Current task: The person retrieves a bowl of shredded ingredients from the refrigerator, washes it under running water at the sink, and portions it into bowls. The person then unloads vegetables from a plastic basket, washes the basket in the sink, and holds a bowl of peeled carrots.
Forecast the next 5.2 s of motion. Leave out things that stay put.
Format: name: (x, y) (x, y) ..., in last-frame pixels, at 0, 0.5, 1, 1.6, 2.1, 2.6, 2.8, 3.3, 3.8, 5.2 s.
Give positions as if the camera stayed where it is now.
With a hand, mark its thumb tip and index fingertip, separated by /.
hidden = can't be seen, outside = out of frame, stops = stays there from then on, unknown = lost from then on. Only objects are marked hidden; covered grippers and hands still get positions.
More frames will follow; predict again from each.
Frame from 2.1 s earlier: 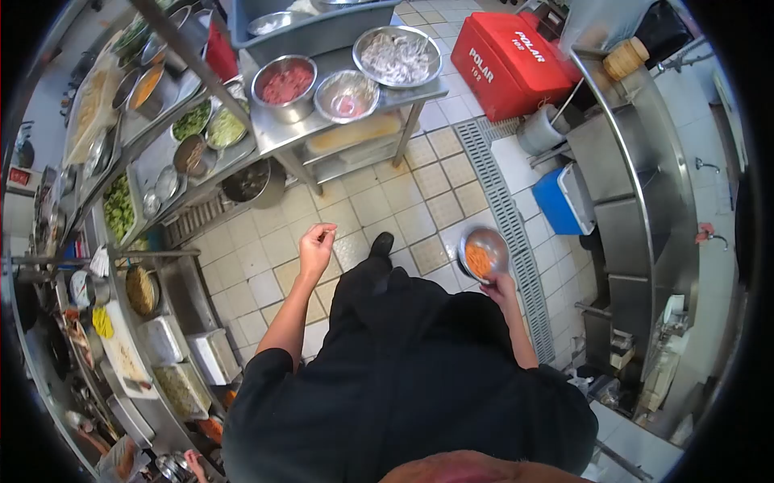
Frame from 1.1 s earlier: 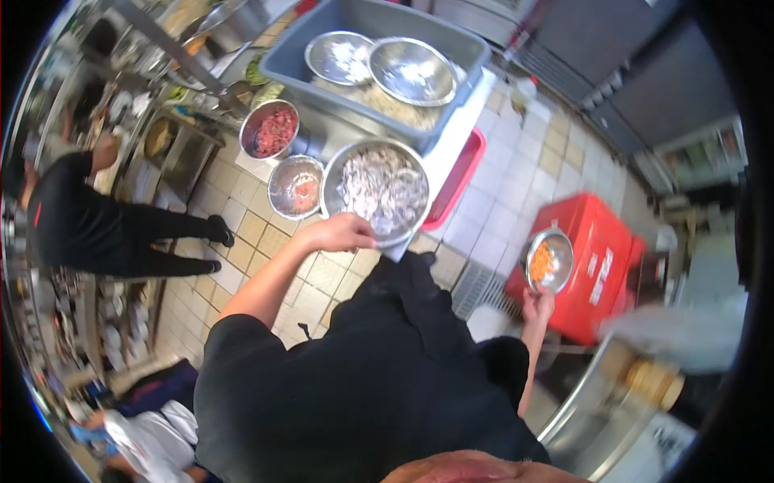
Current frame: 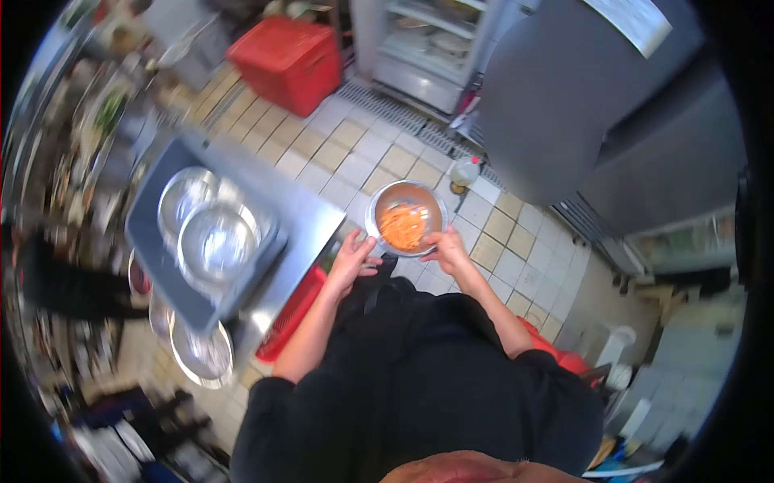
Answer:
small steel bowl: (406, 219) (419, 151) (433, 156) (507, 146) (554, 102) (522, 128) (501, 130) (475, 124) (475, 133) (504, 133)
shredded carrots: (403, 226) (421, 159) (439, 162) (511, 151) (557, 108) (525, 126) (509, 134) (481, 128) hidden (509, 138)
gray refrigerator door: (580, 78) (580, 78) (580, 78) (625, 70) (600, 28) (585, 7) stops
left hand: (372, 239)/(362, 232) (408, 170)/(414, 170) (438, 176)/(439, 177) (513, 164)/(510, 164) (561, 117)/(558, 118) (531, 135)/(529, 132) (510, 134)/(508, 129) (491, 129)/(478, 127) (486, 132)/(478, 125) (513, 147)/(511, 144)
right hand: (426, 238)/(428, 224) (529, 142)/(524, 145) (648, 106)/(636, 106) (642, 104)/(630, 100) (626, 91)/(624, 95) (608, 94)/(608, 98) (590, 98)/(588, 102) (585, 113)/(580, 114) (586, 113)/(582, 114) (585, 127)/(581, 131)

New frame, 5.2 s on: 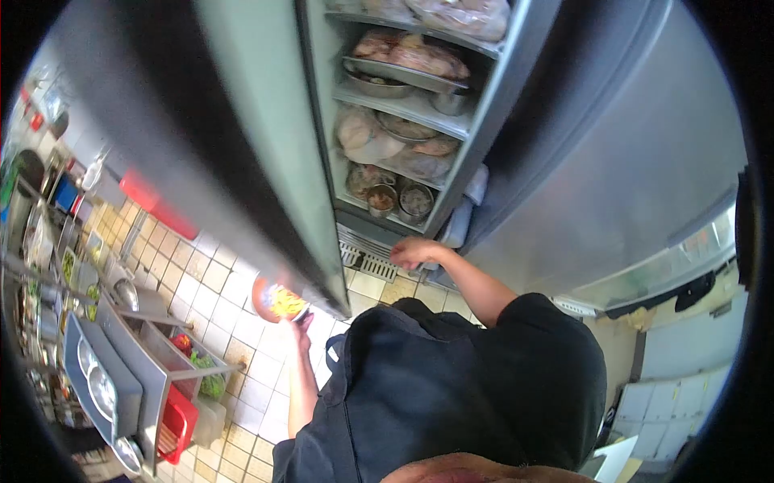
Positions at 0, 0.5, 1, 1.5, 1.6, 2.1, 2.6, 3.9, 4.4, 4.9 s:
small steel bowl: (279, 297) (282, 297) (196, 308) (132, 294) (127, 289) (98, 235) (80, 197) (70, 124) (76, 115) (99, 110)
shredded carrots: (287, 302) (318, 286) (256, 312) (201, 327) (197, 322) (161, 262) (128, 242) hidden (109, 144) (109, 144)
left hand: (290, 313)/(294, 305) (290, 318)/(286, 307) (214, 325)/(217, 320) (149, 308)/(153, 305) (142, 302)/(147, 300) (108, 248)/(112, 246) (86, 209)/(88, 208) (67, 134)/(65, 129) (72, 122)/(71, 116) (95, 115)/(97, 114)
right hand: (391, 261)/(393, 262) (419, 285)/(421, 286) (356, 272)/(357, 274) (188, 235)/(191, 237) (170, 236)/(173, 238) (149, 190)/(151, 192) (83, 201)/(83, 199) (68, 133)/(69, 132) (92, 120)/(95, 121) (123, 141)/(127, 139)

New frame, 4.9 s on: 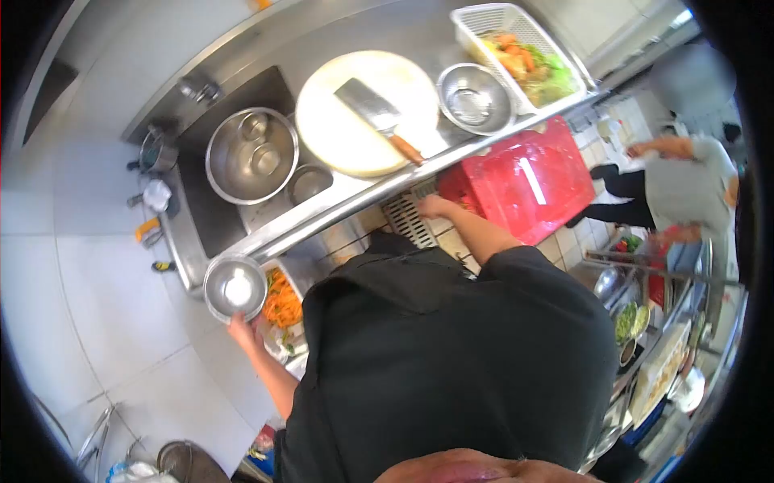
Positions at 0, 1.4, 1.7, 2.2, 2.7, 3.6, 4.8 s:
small steel bowl: (235, 289) (246, 146) stops
white plastic basket: (520, 58) (519, 55) (525, 69) (526, 80) (536, 90) (537, 86) (526, 74)
yellow bag of carrots: (510, 57) (510, 57) (510, 57) (510, 57) (510, 57) (510, 57) (534, 84)
left hand: (241, 312)/(234, 303) (272, 147)/(272, 138) (333, 84)/(337, 75) (482, 89)/(488, 80) (494, 50)/(480, 20) (488, 91)/(480, 55) (528, 106)/(533, 81)
right hand: (428, 221)/(420, 212) (546, 101)/(545, 105) (572, 113)/(571, 115) (564, 130)/(564, 132) (563, 140)/(566, 137) (577, 159)/(580, 152) (574, 139)/(592, 123)

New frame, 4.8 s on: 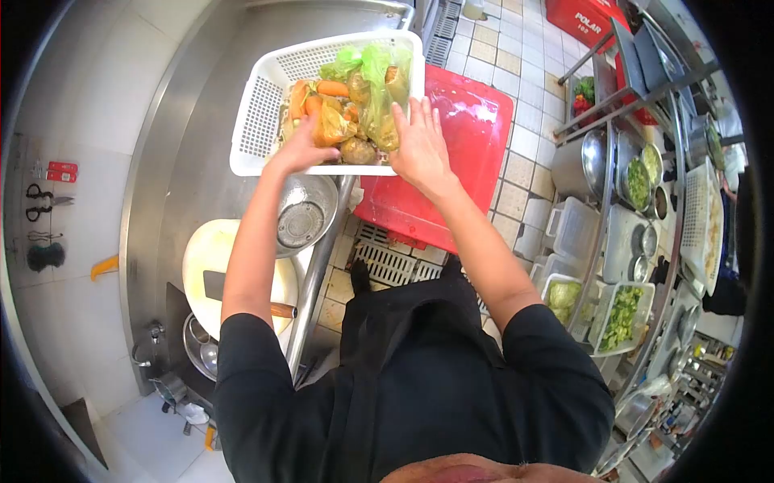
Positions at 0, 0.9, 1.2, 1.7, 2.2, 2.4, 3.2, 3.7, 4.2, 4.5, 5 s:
green bag of potatoes: (380, 97) (364, 86) (357, 67) (538, 190) (546, 315) (551, 320) (556, 304) stops
yellow bag of carrots: (321, 118) (275, 118) (281, 118) (316, 115) (322, 112) (309, 113) (254, 125) (201, 138) (180, 177) (181, 179) (211, 167)
pair of loose carrots: (333, 91) (333, 91) (333, 91) (333, 91) (333, 91) (333, 91) (333, 91) (304, 113) (284, 99) (285, 94) (289, 111)
left hand: (334, 151)/(318, 113) (288, 120)/(284, 109) (295, 120)/(288, 113) (296, 123)/(297, 125) (298, 121)/(302, 126) (289, 116)/(289, 119) (235, 111)/(226, 107) (196, 121)/(192, 112) (165, 177)/(160, 162) (144, 186)/(145, 173) (155, 177)/(155, 160)
right hand: (400, 146)/(403, 102) (350, 45)/(358, 48) outside/(357, 4) (576, 185)/(576, 180) (561, 317)/(567, 306) (566, 326)/(568, 320) (477, 189)/(475, 182) (313, 121)/(309, 117) (282, 110)/(279, 92) (274, 109)/(288, 93) (286, 133)/(288, 105)

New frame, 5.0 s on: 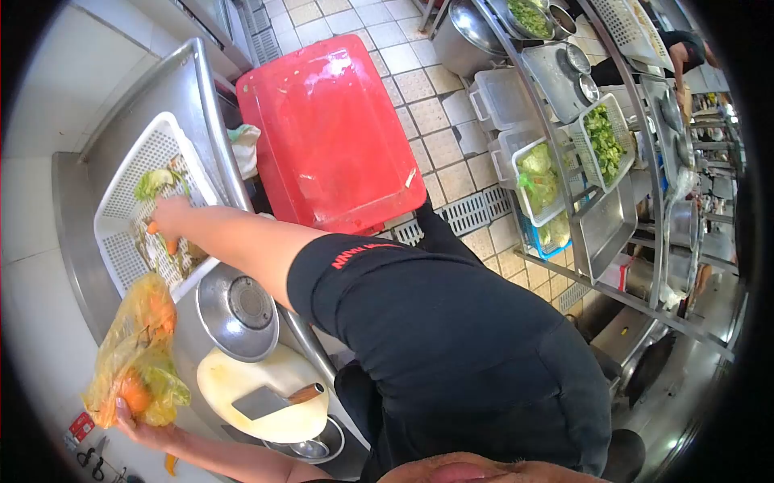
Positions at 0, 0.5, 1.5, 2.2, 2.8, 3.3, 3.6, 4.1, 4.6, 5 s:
yellow bag of carrots: (137, 356) (148, 377) (558, 149) (541, 155) (538, 165) stops
pair of loose carrots: (160, 233) (134, 226) (544, 187) (554, 182) hidden hidden hidden hidden hidden hidden
brown potato: (200, 244) (200, 244) (200, 244) (200, 244) (200, 244) (206, 235) (204, 225) (199, 202) (455, 185) (534, 192)
left hand: (115, 400)/(106, 381) (127, 408)/(111, 391) (557, 153)/(557, 148) (538, 168)/(537, 167) (378, 133)/(366, 131) (188, 207)/(182, 218) (207, 227)/(199, 232) (182, 218)/(173, 178) (179, 220)/(176, 209) (185, 208)/(172, 205)
right hand: (174, 252)/(157, 225) (138, 248)/(146, 223) (541, 185)/(535, 185) (539, 174)/(537, 178) (532, 170)/(530, 174) (446, 148)/(440, 143) (456, 181)/(452, 177) (337, 162)/(321, 157) (462, 162)/(457, 169) (551, 177)/(541, 183)

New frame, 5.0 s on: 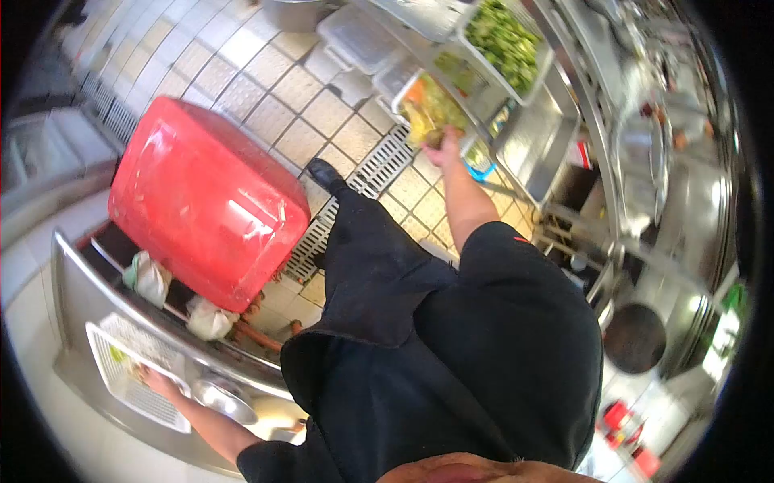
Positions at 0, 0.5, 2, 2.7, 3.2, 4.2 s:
white plastic basket: (139, 372) (139, 372) (408, 367) (461, 326) (473, 323) (416, 437)
piece of lettuce: (117, 355) (117, 355) (392, 387) hidden hidden hidden
left hand: (146, 361)/(138, 360) (285, 430)/(270, 431) (473, 377)/(468, 374) (544, 332)/(536, 323) (520, 251)/(516, 243) (487, 422)/(478, 417)
right hand: (446, 124)/(439, 130) (179, 259)/(181, 255) (428, 431)/(412, 435) (437, 384)/(431, 371) (432, 380)/(433, 363) outside

